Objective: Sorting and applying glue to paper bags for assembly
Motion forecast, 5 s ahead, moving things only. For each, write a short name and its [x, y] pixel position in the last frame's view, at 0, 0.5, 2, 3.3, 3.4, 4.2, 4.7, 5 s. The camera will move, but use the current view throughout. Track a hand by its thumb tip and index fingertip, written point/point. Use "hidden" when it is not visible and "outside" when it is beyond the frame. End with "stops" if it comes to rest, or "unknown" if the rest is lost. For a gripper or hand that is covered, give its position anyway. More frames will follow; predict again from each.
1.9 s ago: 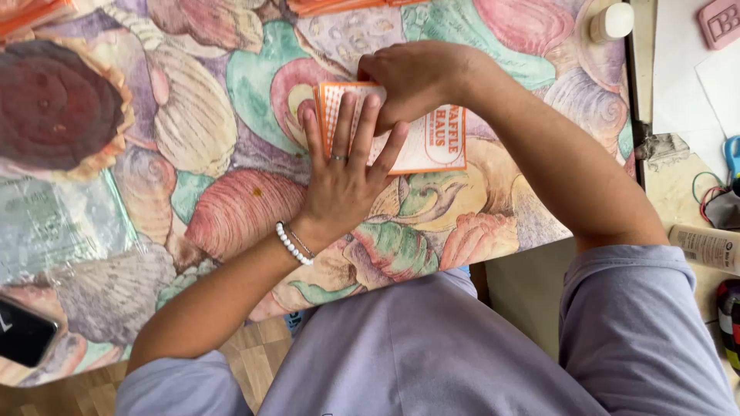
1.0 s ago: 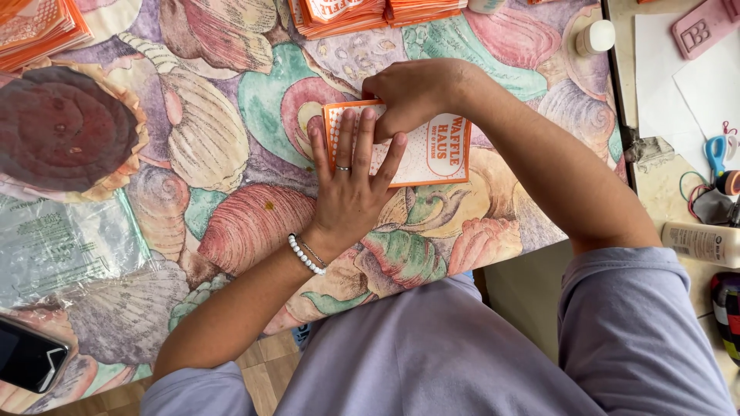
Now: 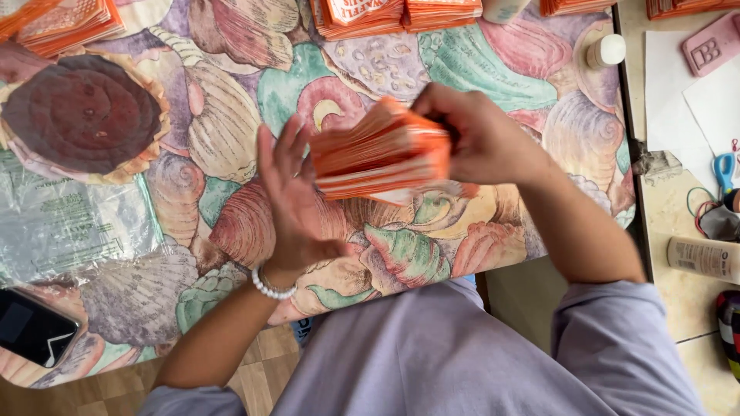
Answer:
stack of orange and white paper bags: [382, 153] [400, 114] [404, 128] [402, 136] stops
left hand: [342, 255]/[259, 130] [375, 171]/[351, 90] [403, 184]/[347, 56] [382, 171]/[372, 107] stops
right hand: [409, 164]/[418, 132] [422, 146]/[433, 104] [401, 146]/[432, 91] [440, 193]/[434, 200] [440, 194]/[435, 201] [437, 195]/[434, 200] [432, 197]/[434, 195] [433, 204]/[434, 203]

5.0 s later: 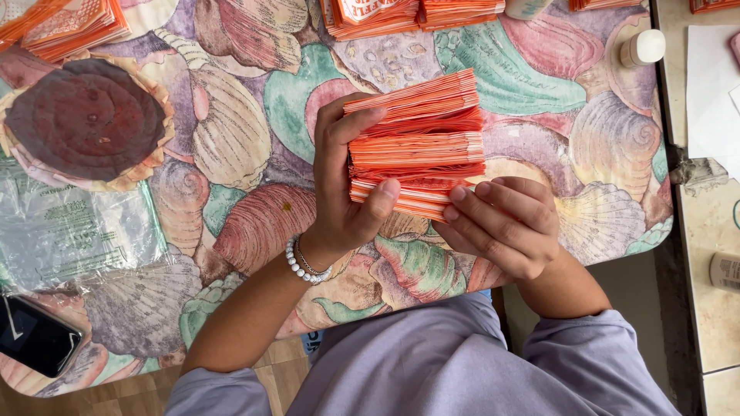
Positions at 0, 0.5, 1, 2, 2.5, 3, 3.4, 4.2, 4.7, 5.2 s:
stack of orange and white paper bags: [416, 146] [417, 146] [416, 148] [412, 142] [403, 142] [398, 138] [391, 133] [404, 124] [400, 141] [399, 151]
left hand: [394, 187]/[380, 112] [398, 191]/[377, 109] [396, 190]/[376, 106] [419, 175]/[371, 120] [400, 176]/[369, 108] [398, 169]/[382, 136] [392, 155]/[362, 111] [410, 162]/[372, 110] [383, 152]/[371, 149] [376, 153]/[371, 135]
right hand: [448, 219]/[448, 218] [442, 221]/[442, 222] [460, 220]/[472, 216] [434, 165]/[458, 106] [447, 133]/[444, 97] [477, 133]/[466, 93] [518, 171]/[504, 132] [490, 138]/[457, 72] outside outside

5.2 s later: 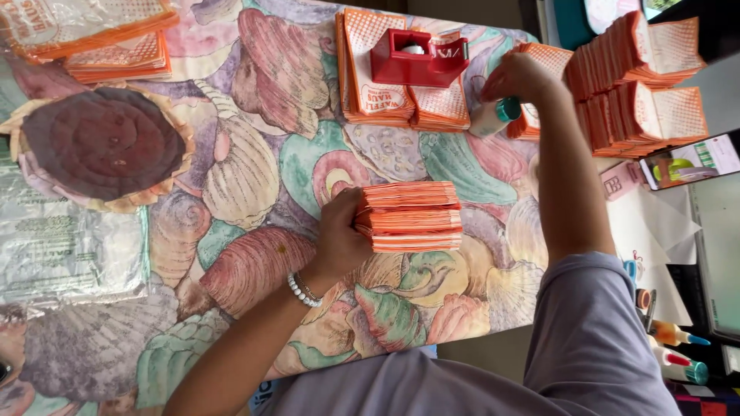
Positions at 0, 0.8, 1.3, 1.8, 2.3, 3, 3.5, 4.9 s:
stack of orange and white paper bags: [409, 216] [410, 217] [413, 214] [414, 210] [416, 209] [390, 188] [412, 212] [416, 208]
green rubber band: [485, 90] [483, 93] [602, 53] [564, 140] [459, 211] [408, 214] [373, 216] [412, 242]
left hand: [391, 215]/[389, 200] [397, 222]/[391, 203] [398, 218]/[393, 202] [410, 235]/[392, 205] [415, 235]/[395, 199] [464, 243]/[458, 226] [368, 221]/[372, 188] [399, 232]/[378, 217]
right hand: [489, 101]/[487, 95] [504, 105]/[487, 102] [585, 64]/[591, 36] [538, 165]/[567, 167] [425, 260]/[436, 167] [452, 212]/[441, 187] [432, 217]/[430, 161] [428, 228]/[456, 147]

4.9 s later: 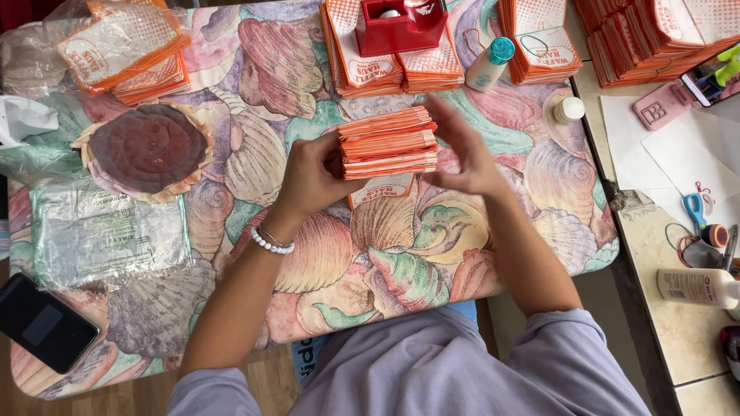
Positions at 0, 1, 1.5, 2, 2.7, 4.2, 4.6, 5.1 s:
stack of orange and white paper bags: [388, 148] [365, 145] [382, 155] [403, 143] [392, 152] [654, 1] outside hidden
green rubber band: [387, 179] [403, 179] [392, 175] [382, 172] [392, 189] hidden hidden hidden
left hand: [378, 174]/[353, 161] [360, 165]/[354, 139] [376, 181]/[365, 163] [375, 172]/[370, 163] [387, 190]/[370, 151] [391, 162]/[391, 154] [387, 171]/[389, 158] [383, 176]/[386, 159]
right hand: [417, 175]/[428, 89] [390, 184]/[403, 162] [392, 177]/[391, 164] [387, 176]/[393, 154] [391, 186]/[395, 163] [688, 1]/outside outside unknown

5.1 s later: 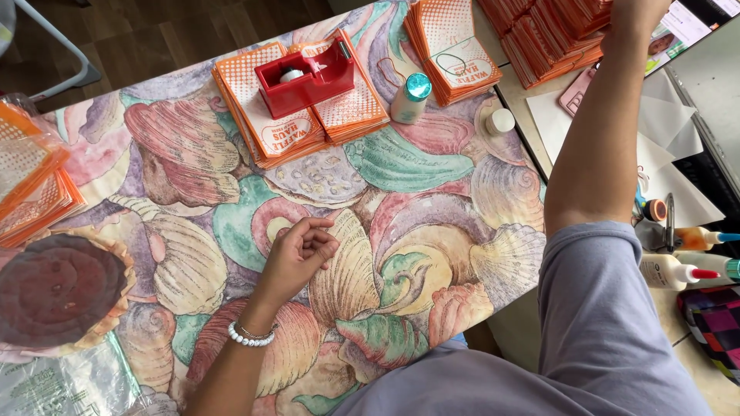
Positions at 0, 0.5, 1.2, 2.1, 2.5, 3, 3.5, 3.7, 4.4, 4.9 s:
left hand: [333, 246]/[332, 225] [333, 247]/[332, 227] [250, 115]/[219, 113] [246, 110]/[212, 94] [249, 113]/[236, 111] [250, 109]/[219, 92] [254, 106]/[247, 104] [250, 100]/[226, 95] [253, 91]/[223, 92] [253, 95]/[207, 81]

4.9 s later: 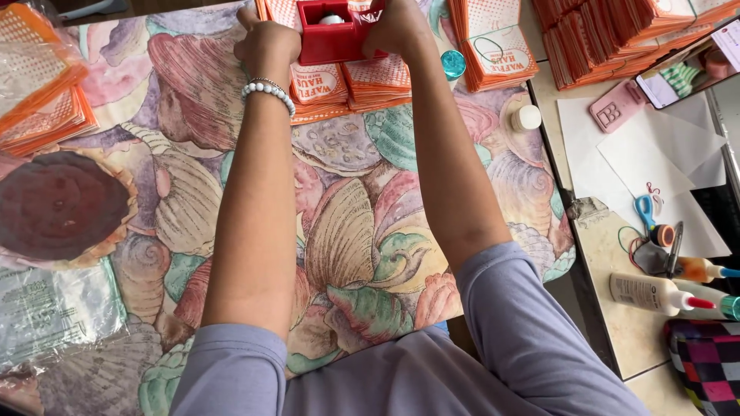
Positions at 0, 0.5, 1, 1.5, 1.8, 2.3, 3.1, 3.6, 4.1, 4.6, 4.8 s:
red tape dispenser: [341, 31] [340, 35] [347, 30] [351, 31] [352, 32] [351, 32] [351, 30] [350, 31] [341, 32] [251, 45] [218, 50]
double pile of orange and white paper bags: [335, 60] [332, 63] [341, 59] [345, 60] [345, 58] [344, 60] [345, 60] [346, 61] [337, 60] [249, 74] [217, 79]
left hand: [289, 42]/[244, 18] [288, 50]/[272, 32] [288, 58]/[286, 46] [290, 57]/[284, 45] [288, 56]/[294, 46] [290, 60]/[281, 42] [293, 56]/[288, 44] [292, 55]/[285, 44] [286, 55]/[284, 46] [203, 71]/[201, 49] [170, 71]/[167, 54]
right hand: [369, 60]/[372, 19] [368, 61]/[378, 19] [369, 62]/[382, 17] [375, 62]/[386, 38] [384, 69]/[402, 46] [385, 67]/[404, 42] [385, 65]/[398, 46] [384, 67]/[392, 48] [385, 64]/[383, 49] [300, 77]/[305, 58] [269, 85]/[277, 62]

